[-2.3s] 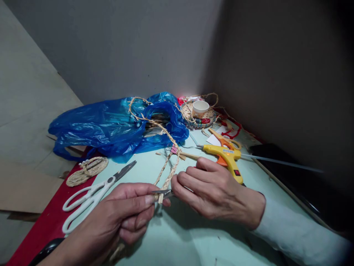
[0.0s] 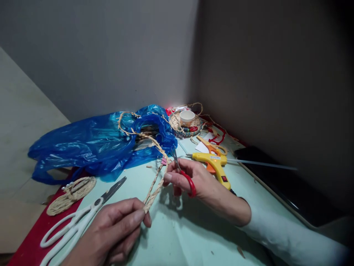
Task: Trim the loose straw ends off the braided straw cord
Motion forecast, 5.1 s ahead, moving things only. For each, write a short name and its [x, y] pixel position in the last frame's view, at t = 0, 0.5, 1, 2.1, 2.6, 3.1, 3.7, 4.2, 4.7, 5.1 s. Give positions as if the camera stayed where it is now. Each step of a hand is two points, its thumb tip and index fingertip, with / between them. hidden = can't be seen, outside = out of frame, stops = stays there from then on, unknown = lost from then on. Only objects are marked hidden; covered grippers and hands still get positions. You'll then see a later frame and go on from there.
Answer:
small red-handled scissors: [183, 176] [179, 184] [191, 164] [190, 165] [168, 206] [158, 208] [159, 208] [160, 206] [160, 208] [181, 176]
braided straw cord: [160, 183] [165, 184] [172, 181] [165, 175] [149, 179] [153, 184] [150, 182] [151, 180] [149, 183] [164, 196]
left hand: [150, 205]/[150, 225] [159, 212]/[159, 223] [158, 217]/[161, 207] [148, 207]/[144, 205] [142, 204]/[139, 210] [151, 209]/[148, 213] [150, 212]/[147, 215] [146, 210]/[147, 210] [148, 211]/[147, 206] [157, 214]/[160, 224]
right hand: [164, 176]/[169, 180] [156, 195]/[168, 194] [174, 162]/[174, 173] [169, 163]/[173, 168] [161, 210]/[170, 208] [166, 205]/[171, 215] [168, 205]/[173, 218] [159, 213]/[170, 212] [166, 207]/[173, 218] [161, 179]/[171, 188]

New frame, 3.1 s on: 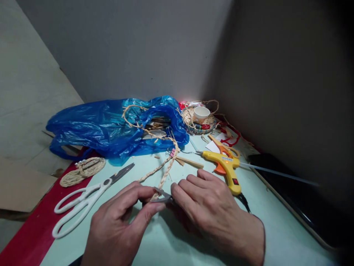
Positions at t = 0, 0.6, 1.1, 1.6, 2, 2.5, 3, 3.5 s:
small red-handled scissors: [168, 198] [168, 197] [170, 196] [169, 198] [196, 171] [197, 170] [199, 169] [203, 160]
braided straw cord: [166, 174] [163, 172] [164, 170] [162, 172] [176, 187] [175, 185] [175, 184] [175, 178]
left hand: [163, 198]/[161, 201] [161, 201]/[159, 202] [157, 197]/[158, 198] [160, 199]/[158, 194] [168, 203]/[169, 212] [158, 189]/[161, 185] [148, 193]/[157, 199] [134, 176]/[138, 180]
right hand: [176, 196]/[180, 206] [178, 197]/[182, 209] [169, 203]/[179, 204] [175, 198]/[181, 209] [176, 170]/[183, 181] [177, 169]/[183, 178] [179, 167]/[185, 176] [186, 156]/[190, 164]

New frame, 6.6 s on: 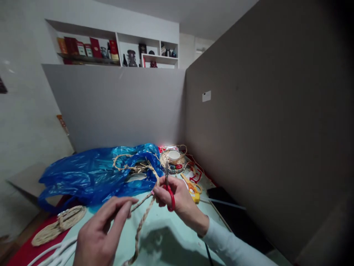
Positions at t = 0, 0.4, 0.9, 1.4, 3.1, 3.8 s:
small red-handled scissors: [169, 189] [160, 208] [163, 189] [163, 181] [167, 191] [154, 200]
braided straw cord: [153, 198] [146, 191] [140, 186] [150, 179] [139, 178] [142, 182]
left hand: [134, 204]/[139, 206] [150, 185]/[151, 183] [147, 182]/[150, 179] [155, 192]/[159, 191] [138, 183]/[132, 174] [144, 184]/[140, 179]
right hand: [151, 190]/[157, 192] [143, 218]/[152, 216] [145, 195]/[148, 194] [148, 183]/[149, 187] [158, 193]/[167, 191] [154, 207]/[161, 204]

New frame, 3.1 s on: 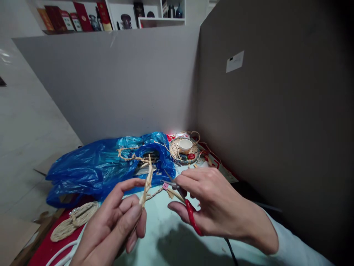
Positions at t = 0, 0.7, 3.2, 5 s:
small red-handled scissors: [186, 201] [169, 211] [163, 227] [158, 208]
braided straw cord: [147, 185] [152, 194] [142, 242] hidden
left hand: [146, 199]/[138, 177] [155, 203]/[149, 187] unknown
right hand: [174, 205]/[185, 200] [170, 221]/[178, 216] [154, 230]/[154, 232] [164, 199]/[172, 209]

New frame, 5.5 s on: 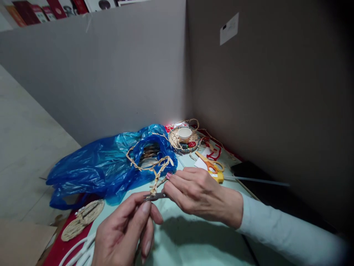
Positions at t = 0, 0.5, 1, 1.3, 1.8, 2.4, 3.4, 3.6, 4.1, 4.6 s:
small red-handled scissors: [160, 196] [162, 190] [162, 194] [161, 193] [160, 197] [159, 201] [179, 184] [177, 190] [183, 172] [182, 177]
braided straw cord: hidden [155, 182] [155, 186] [154, 186] [152, 190] [154, 194] [155, 197] [150, 204] [141, 196] [142, 200]
right hand: [169, 188]/[176, 197] [163, 195]/[175, 192] [170, 186]/[178, 195] [173, 185]/[178, 196] [173, 187]/[178, 198] [169, 193]/[178, 203] [161, 198]/[161, 199] [158, 199]/[161, 196] [164, 174]/[166, 173] [163, 180]/[164, 177]

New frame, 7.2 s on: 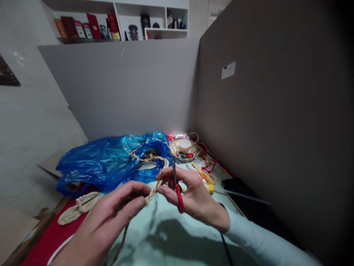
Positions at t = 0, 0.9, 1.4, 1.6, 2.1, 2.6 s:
small red-handled scissors: [178, 189] [171, 191] [164, 189] [163, 188] [175, 182] [171, 184]
braided straw cord: [154, 189] [151, 173] [155, 175] [156, 176] [151, 175] [157, 179]
left hand: [149, 196]/[154, 200] [149, 185]/[152, 181] unknown
right hand: [158, 190]/[158, 182] [162, 196]/[172, 190] [163, 197]/[171, 193] [164, 194]/[171, 194] [162, 184]/[169, 187] [155, 193]/[160, 191]

